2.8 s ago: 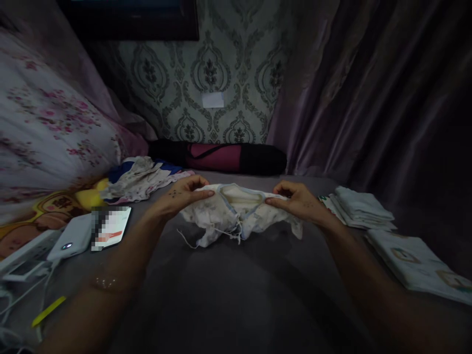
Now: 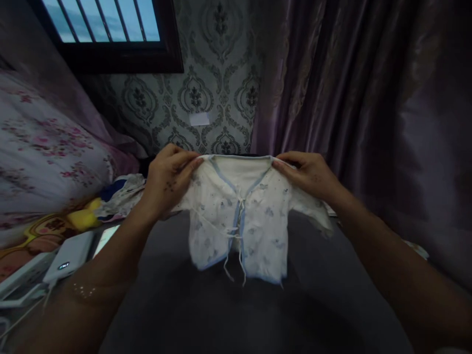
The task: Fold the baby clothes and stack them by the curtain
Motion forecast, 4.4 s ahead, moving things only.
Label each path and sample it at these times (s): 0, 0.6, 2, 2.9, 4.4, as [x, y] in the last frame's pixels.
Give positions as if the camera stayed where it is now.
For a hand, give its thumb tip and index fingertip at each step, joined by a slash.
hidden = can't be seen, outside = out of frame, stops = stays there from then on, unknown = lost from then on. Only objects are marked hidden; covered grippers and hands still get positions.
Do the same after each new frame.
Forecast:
white baby shirt with blue trim: [239, 216] [236, 244] [235, 221] [236, 223] [240, 221]
left hand: [200, 164]/[202, 160] [217, 207]/[217, 210] [254, 204]/[258, 203] [261, 208]/[258, 202] [204, 207]/[203, 209]
right hand: [276, 164]/[271, 164] [252, 207]/[252, 208] unknown

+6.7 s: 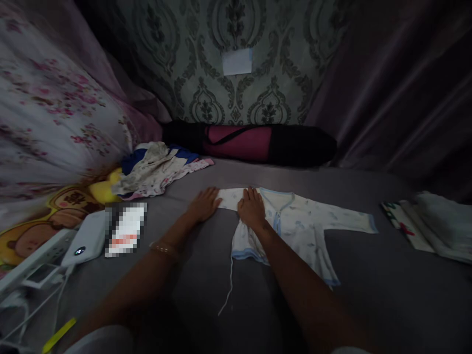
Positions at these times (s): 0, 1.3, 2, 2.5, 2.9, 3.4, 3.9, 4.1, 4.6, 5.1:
left hand: [219, 200]/[219, 190] [276, 250]/[269, 243] [269, 240]/[268, 237] [281, 251]/[287, 251] [279, 264]/[281, 265] [246, 267]/[239, 255] [246, 251]/[244, 241] [239, 254]/[241, 241] [233, 254]/[244, 243] [234, 255]/[248, 242]
right hand: [242, 200]/[245, 189] [281, 245]/[281, 239] [284, 248]/[284, 246] [283, 234]/[286, 232] [276, 235]/[279, 232] [322, 254]/[323, 253] [329, 285]/[324, 265] [332, 284]/[325, 262] [336, 283]/[323, 260] [337, 285]/[317, 264]

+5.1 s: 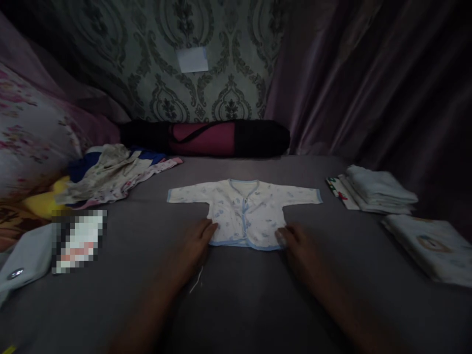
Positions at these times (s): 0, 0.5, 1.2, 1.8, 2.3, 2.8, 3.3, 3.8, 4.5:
left hand: [204, 241]/[217, 227] [208, 244]/[219, 242] [246, 223]/[246, 226] [249, 227]/[245, 228] [250, 226]/[248, 225] [248, 230]/[249, 227] [250, 224]/[245, 223] [244, 225]/[242, 228] [240, 226]/[238, 219]
right hand: [291, 246]/[277, 233] [296, 250]/[288, 250] [260, 208]/[255, 210] [237, 197]/[237, 193] [249, 191]/[246, 191] [256, 198]/[252, 196] [252, 194]/[248, 188] [245, 195]/[246, 191] [250, 192]/[245, 187]

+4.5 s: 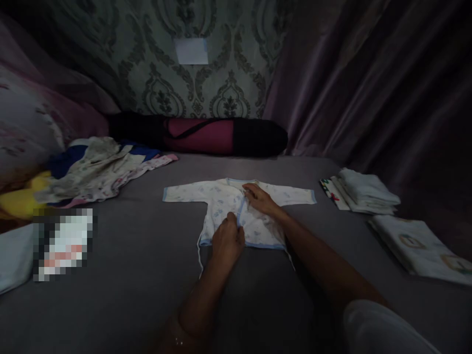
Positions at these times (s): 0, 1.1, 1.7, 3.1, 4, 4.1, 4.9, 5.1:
left hand: [240, 226]/[238, 219] [255, 232]/[251, 215] [209, 238]/[207, 224] [201, 241]/[204, 245] [185, 252]/[189, 250] [182, 250]/[185, 249] [236, 218]/[231, 213] [237, 242]/[237, 239]
right hand: [249, 191]/[244, 187] [288, 281]/[276, 252] [246, 242]/[239, 243] [208, 212]/[215, 197] [224, 203]/[224, 191] [231, 207]/[231, 192] [247, 246]/[246, 223] [249, 248]/[245, 235]

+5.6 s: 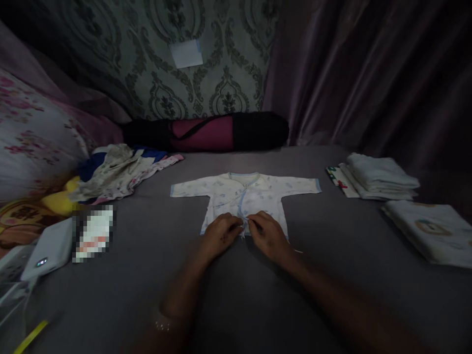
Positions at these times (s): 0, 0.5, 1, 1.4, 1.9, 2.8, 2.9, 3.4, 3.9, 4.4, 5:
left hand: [242, 229]/[243, 227] [234, 224]/[237, 216] [234, 228]/[238, 229] [245, 230]/[248, 218] [271, 189]/[275, 183] [277, 188]/[266, 178] [277, 188]/[266, 178] [243, 176]/[245, 177] [230, 178]/[232, 181] [239, 176]/[238, 176] [275, 186]/[269, 179]
right hand: [251, 222]/[244, 221] [250, 224]/[242, 219] [250, 235]/[241, 233] [262, 218]/[262, 204] [278, 187]/[276, 180] [303, 188]/[305, 179] [304, 188]/[308, 180] [306, 186]/[312, 180] [306, 186]/[313, 179] [306, 186]/[312, 179] [315, 185]/[321, 183]

